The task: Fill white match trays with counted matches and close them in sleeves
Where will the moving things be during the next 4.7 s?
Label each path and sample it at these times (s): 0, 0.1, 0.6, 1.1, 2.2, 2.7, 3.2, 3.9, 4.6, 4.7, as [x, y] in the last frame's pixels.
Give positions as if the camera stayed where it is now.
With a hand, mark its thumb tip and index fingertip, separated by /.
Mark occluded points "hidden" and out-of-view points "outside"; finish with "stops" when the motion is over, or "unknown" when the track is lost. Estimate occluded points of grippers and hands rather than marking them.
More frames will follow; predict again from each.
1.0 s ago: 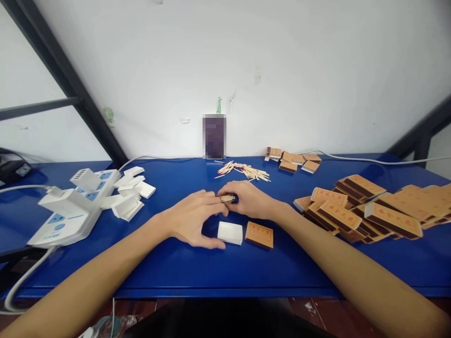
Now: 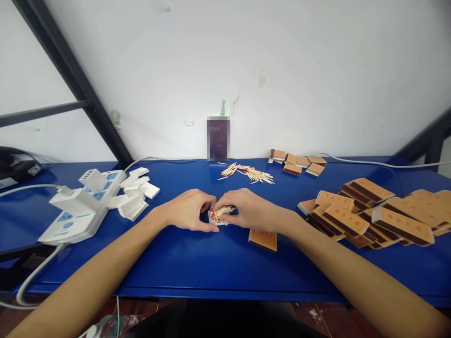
left hand: [219, 232]/[208, 216] [220, 232]/[208, 215] [211, 226]/[200, 221] [214, 214]/[211, 215] [216, 215]/[215, 215] [219, 224]/[213, 214] [224, 221]/[223, 215] [224, 219]/[228, 214] [222, 223]/[223, 219] [222, 223]/[222, 218]
right hand: [222, 216]/[213, 217] [222, 217]/[214, 217] [229, 220]/[223, 210] [232, 216]/[227, 215] [233, 213]/[228, 215] [231, 213]/[228, 215] [229, 217]/[228, 215] [234, 217]/[229, 219] [228, 219]/[230, 217] [225, 221]/[231, 219]

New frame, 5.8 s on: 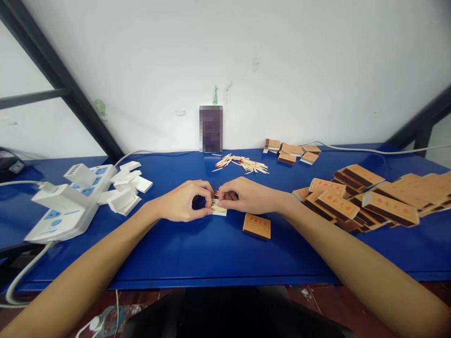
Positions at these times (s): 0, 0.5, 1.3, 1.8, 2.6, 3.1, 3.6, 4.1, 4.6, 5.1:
small bunch of matches: hidden hidden [224, 190] [222, 188] [220, 203] hidden hidden hidden hidden hidden
left hand: [211, 211]/[207, 212] [211, 209]/[211, 212] [218, 221]/[214, 203] [216, 216]/[205, 199] [216, 216]/[215, 201] [218, 214]/[219, 203] [209, 185]/[213, 186] [220, 200]/[216, 201] [221, 219]/[219, 199] [218, 213]/[215, 206]
right hand: [221, 205]/[227, 210] [227, 207]/[227, 210] [225, 191]/[219, 191] [224, 190]/[219, 191] [219, 207]/[214, 208] [218, 203]/[215, 207] [227, 212]/[222, 203] [230, 212]/[226, 199] [233, 205]/[227, 204] [224, 209]/[225, 211]

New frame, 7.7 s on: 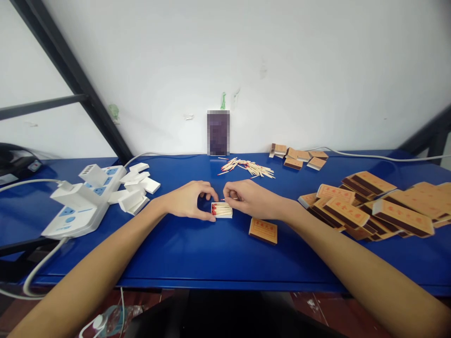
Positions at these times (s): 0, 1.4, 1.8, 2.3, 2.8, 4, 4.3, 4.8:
white match tray: [222, 210] [226, 205] [217, 197] [219, 198] [225, 194] hidden hidden hidden
orange matchbox sleeve: [263, 231] [258, 216] [238, 199] [237, 199] [241, 195] [234, 203] [234, 204] [239, 195]
bunch of red-tipped matches: [222, 209] [226, 203] [217, 196] [218, 197] hidden hidden hidden hidden
left hand: [216, 221]/[218, 205] [228, 216]/[234, 199] [219, 205]/[223, 189] [220, 206]/[224, 192] [221, 199]/[230, 194] [221, 204]/[241, 187] [220, 206]/[244, 188] [212, 193]/[230, 178]
right hand: [228, 201]/[230, 205] [256, 222]/[255, 213] [238, 205]/[236, 195] [237, 206]/[235, 197] [238, 200]/[239, 195] [233, 211]/[228, 202] [232, 213]/[227, 201] [235, 204]/[231, 191]

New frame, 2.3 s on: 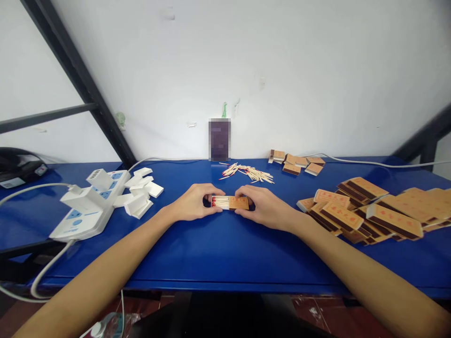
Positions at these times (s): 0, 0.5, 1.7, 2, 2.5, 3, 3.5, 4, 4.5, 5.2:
orange matchbox sleeve: [239, 203] [243, 199] [237, 207] [237, 208] [245, 199] [364, 173] [357, 188] [350, 190] stops
orange matchbox sleeve: [292, 169] [292, 169] [292, 169] [292, 169] [292, 169] [292, 169] [292, 169] [292, 169] [292, 166] [281, 179]
left hand: [222, 210]/[225, 196] [223, 203]/[231, 198] [223, 208]/[243, 191] [222, 210]/[245, 192] [215, 197]/[232, 182] [222, 200]/[235, 196] [222, 200]/[233, 200] [222, 200]/[232, 200] [197, 176]/[200, 175] [161, 187]/[161, 176]
right hand: [238, 210]/[237, 202] [239, 204]/[241, 199] [235, 215]/[230, 206] [234, 217]/[229, 205] [237, 208]/[233, 195] [327, 182]/[317, 173] [323, 196]/[320, 192] unknown

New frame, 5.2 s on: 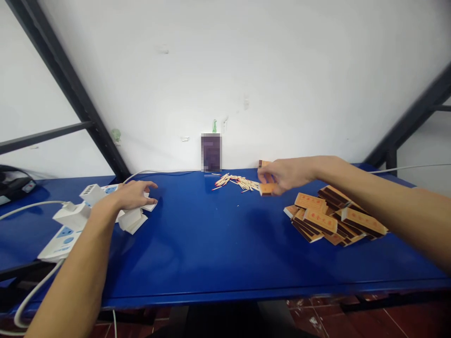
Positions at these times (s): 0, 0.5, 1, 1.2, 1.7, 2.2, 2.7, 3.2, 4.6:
orange matchbox sleeve: [268, 189] [222, 227] [238, 203] [243, 199] [249, 196] [231, 221] [231, 221] [205, 205] hidden
white match tray: [149, 205] [159, 201] [186, 198] [203, 207] [209, 214] [208, 216] [209, 215] [225, 237] [224, 237]
left hand: [157, 200]/[156, 188] [170, 203]/[164, 201] [193, 194]/[191, 195] [208, 204]/[208, 206] [212, 207]/[211, 210] [212, 209]/[209, 208] [216, 211]/[219, 216] [230, 225]/[229, 224] [205, 201]/[206, 205]
right hand: [273, 193]/[268, 186] [223, 234]/[216, 222] [238, 208]/[234, 195] [242, 204]/[239, 191] [248, 202]/[244, 193] [232, 230]/[222, 215] [236, 209]/[235, 204] [223, 194]/[216, 191] [218, 193]/[217, 191]

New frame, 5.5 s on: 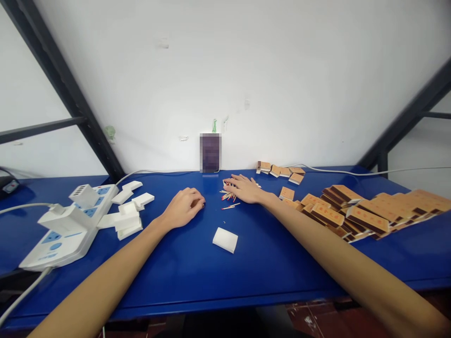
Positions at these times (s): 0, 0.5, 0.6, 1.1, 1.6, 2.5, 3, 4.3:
pile of loose matches: [235, 192] [230, 197] [229, 198] [229, 202] stops
left hand: [204, 201]/[204, 207] [204, 198]/[207, 199] [203, 198]/[207, 199] [204, 199]/[205, 204] [220, 218]/[226, 214] [226, 222]/[231, 217] [226, 222]/[228, 220] [223, 223]/[220, 225]
right hand: [223, 186]/[223, 181] [219, 189]/[216, 182] [216, 191]/[215, 183] [224, 193]/[221, 193] [242, 220]/[245, 222] [235, 218]/[232, 221] [236, 211]/[229, 212] [226, 218]/[228, 219]

